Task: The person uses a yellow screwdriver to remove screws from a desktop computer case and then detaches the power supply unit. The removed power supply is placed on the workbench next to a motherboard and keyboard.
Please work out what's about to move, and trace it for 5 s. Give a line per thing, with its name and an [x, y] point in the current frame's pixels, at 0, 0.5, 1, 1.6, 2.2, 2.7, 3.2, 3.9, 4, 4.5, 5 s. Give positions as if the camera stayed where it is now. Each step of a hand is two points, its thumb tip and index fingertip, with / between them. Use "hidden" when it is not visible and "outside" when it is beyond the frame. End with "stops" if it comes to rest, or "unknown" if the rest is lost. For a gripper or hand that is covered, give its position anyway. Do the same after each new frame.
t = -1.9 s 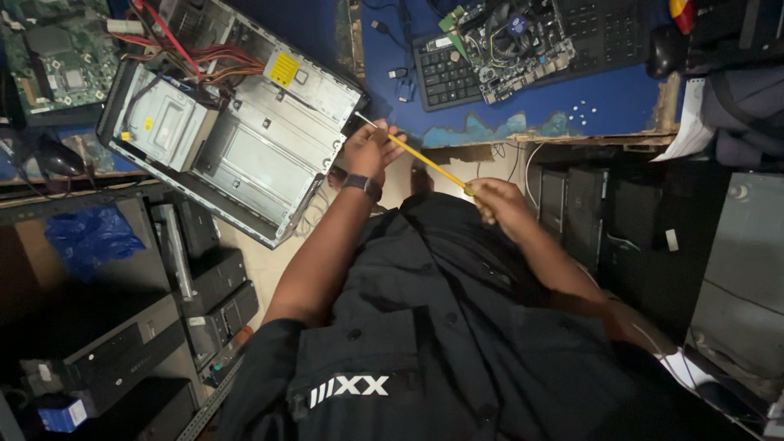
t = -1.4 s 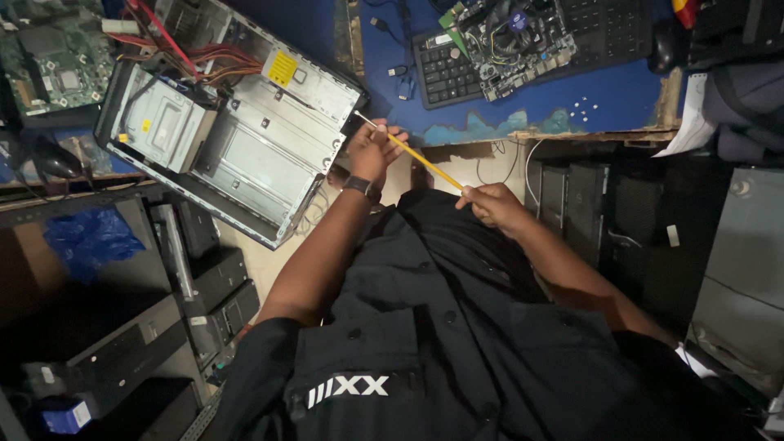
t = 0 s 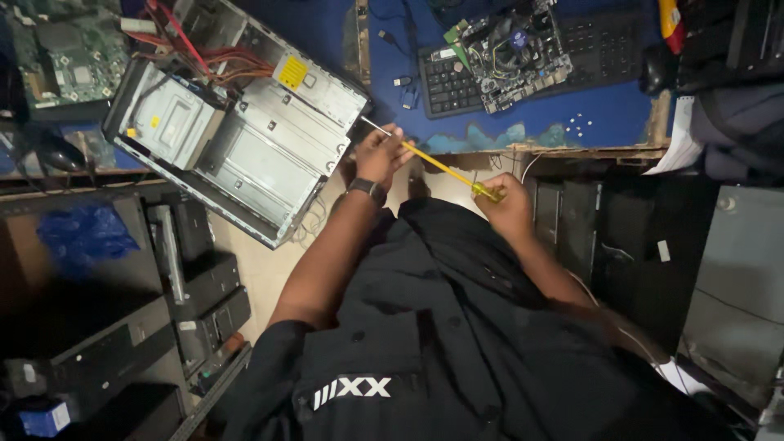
yellow screwdriver: [439, 164] [443, 166] [435, 181] [434, 177] [433, 178] [431, 167] [462, 179] [539, 271] [544, 277] [543, 236] [455, 182]
left hand: [399, 132]/[396, 127] [391, 130]/[388, 124] [387, 137]/[387, 125] [384, 132]/[386, 122] [383, 132]/[385, 124] [361, 121]/[367, 117] [391, 124]/[397, 123] [546, 131]/[541, 132] [566, 129]/[560, 127] [522, 141]/[525, 149] [412, 147]/[415, 144]
right hand: [475, 193]/[483, 186] [480, 199]/[484, 183] [471, 215]/[469, 214] [473, 205]/[460, 218] [473, 212]/[462, 213] [474, 205]/[476, 191] [503, 223]/[504, 210] [542, 320]/[543, 315] [542, 322]/[542, 321] [547, 288]/[546, 281] [488, 215]/[487, 209]

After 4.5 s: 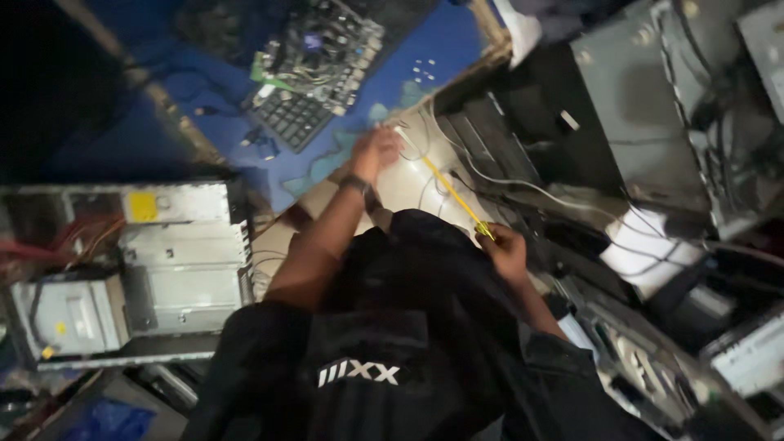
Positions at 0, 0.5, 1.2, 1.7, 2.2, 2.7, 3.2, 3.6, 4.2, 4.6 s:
yellow screwdriver: [453, 194] [346, 198] [338, 199] stops
left hand: [381, 126]/[392, 129] [292, 190]/[295, 184] [282, 184]/[288, 182] [284, 186]/[289, 183] [285, 185]/[290, 184] [286, 185]/[292, 185] [284, 187]/[289, 186] [284, 186]/[290, 184] [276, 188]/[282, 181] [283, 187]/[286, 183]
right hand: [481, 237]/[479, 231] [387, 213]/[385, 205] [372, 213]/[375, 213] [376, 214]/[377, 212] [376, 214]/[377, 212] [374, 214]/[379, 216] [374, 212]/[375, 216] [379, 209]/[378, 215] [371, 201]/[368, 205] [366, 204]/[378, 221]

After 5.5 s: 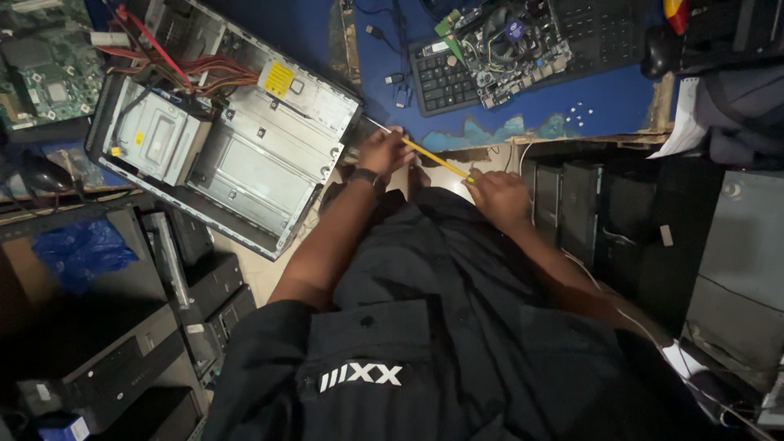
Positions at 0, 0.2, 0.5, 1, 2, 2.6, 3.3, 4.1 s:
yellow screwdriver: [441, 162] [436, 161] [436, 171] [434, 170] [434, 172] [433, 168] [514, 224] [531, 234]
left hand: [398, 132]/[399, 131] [394, 130]/[394, 124] [391, 129]/[392, 127] [389, 130]/[382, 120] [385, 130]/[382, 122] [364, 123]/[367, 119] [494, 129]/[496, 125] [524, 119]/[519, 117]
right hand: [463, 187]/[473, 171] [463, 187]/[465, 179] [468, 204]/[471, 198] [476, 195]/[466, 202] [476, 192]/[465, 206] [466, 206]/[476, 191] [547, 267]/[550, 258] [551, 282]/[557, 277]

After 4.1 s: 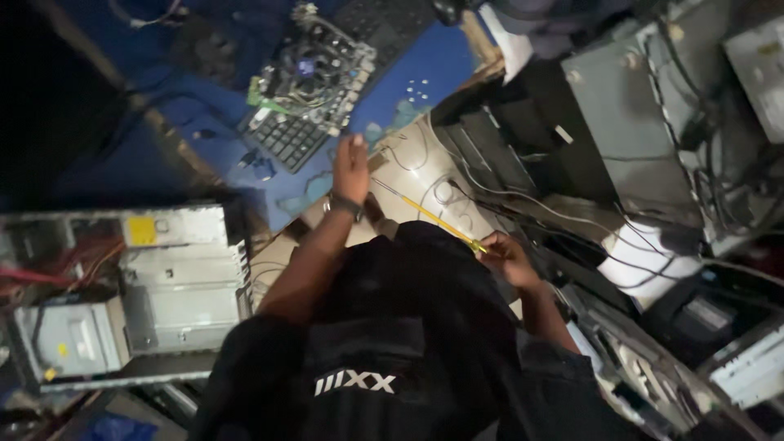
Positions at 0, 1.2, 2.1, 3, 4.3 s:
yellow screwdriver: [439, 223] [315, 237] stops
left hand: [360, 142]/[360, 138] [262, 230]/[261, 225] [261, 231]/[261, 223] [258, 231]/[258, 222] [254, 231]/[248, 220]
right hand: [478, 255]/[481, 247] [363, 243]/[367, 244] [366, 244]/[368, 245] [362, 239]/[359, 247] [360, 243]/[357, 248]

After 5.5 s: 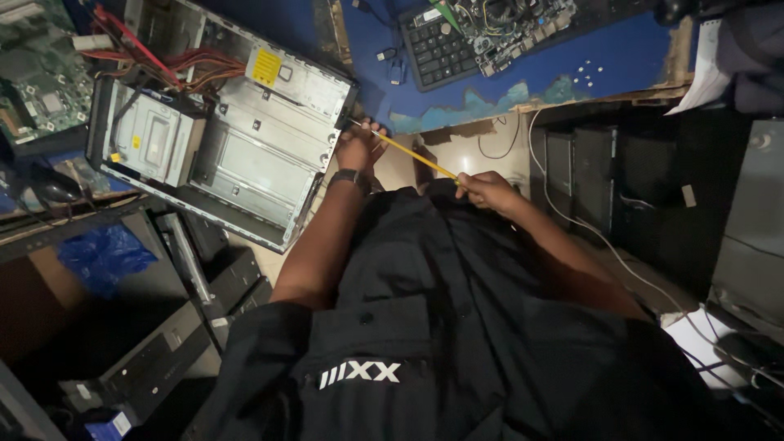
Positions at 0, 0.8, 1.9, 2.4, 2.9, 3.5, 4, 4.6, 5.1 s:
yellow screwdriver: [423, 159] [423, 155] [422, 157] [422, 159] [424, 164] [421, 165] [425, 163] [435, 167] [455, 172]
left hand: [366, 125]/[367, 122] [374, 126]/[374, 125] [374, 124]/[378, 126] [372, 130]/[369, 120] [364, 126]/[366, 116] [363, 128]/[360, 118] [350, 120]/[354, 117] [345, 123]/[348, 115] [368, 114]/[381, 114]
right hand: [462, 177]/[463, 198] [457, 186]/[462, 164] [464, 185]/[466, 184] [472, 180]/[464, 190] [471, 185]/[464, 195] [462, 192]/[458, 195] [464, 195]/[467, 183] [478, 201]/[480, 189] [497, 208]/[500, 197]

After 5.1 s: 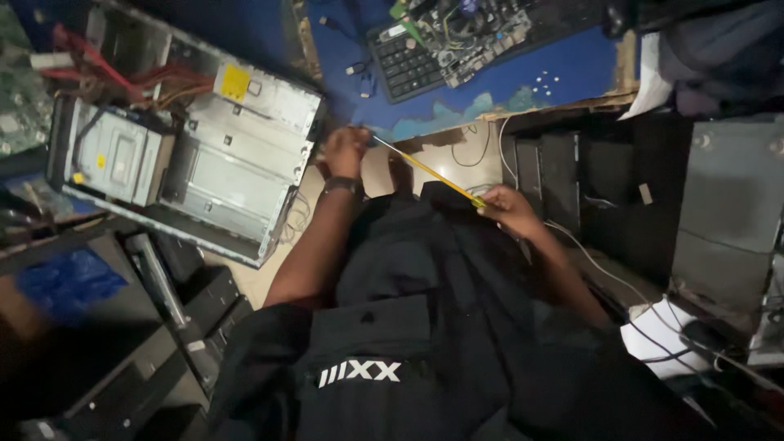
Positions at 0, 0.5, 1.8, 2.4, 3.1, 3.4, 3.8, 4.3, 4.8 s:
yellow screwdriver: [437, 178] [504, 224] [448, 182] [317, 216] [168, 219] [181, 213] [183, 214] [177, 212] [172, 214]
open desktop computer case: [187, 136] [187, 136] [187, 136] [187, 136] [179, 158] [177, 149] [179, 144] stops
power supply unit with cables: [263, 96] [263, 96] [263, 96] [263, 96] [249, 96] [243, 81] [225, 93] [218, 134] [205, 166]
left hand: [348, 123]/[362, 123] [524, 98]/[519, 95] [418, 208]/[409, 204] [309, 255]/[310, 256] [194, 243]/[191, 258] [199, 247]/[195, 257] [197, 249]/[194, 253] [200, 249]/[190, 258] [193, 250]/[186, 259]
right hand: [479, 211]/[481, 200] [534, 273]/[539, 259] [535, 113]/[539, 112] [534, 63]/[544, 83] [219, 115]/[209, 91] [179, 101]/[193, 87] [155, 123]/[165, 112] [121, 143]/[121, 132] [109, 180]/[107, 170]

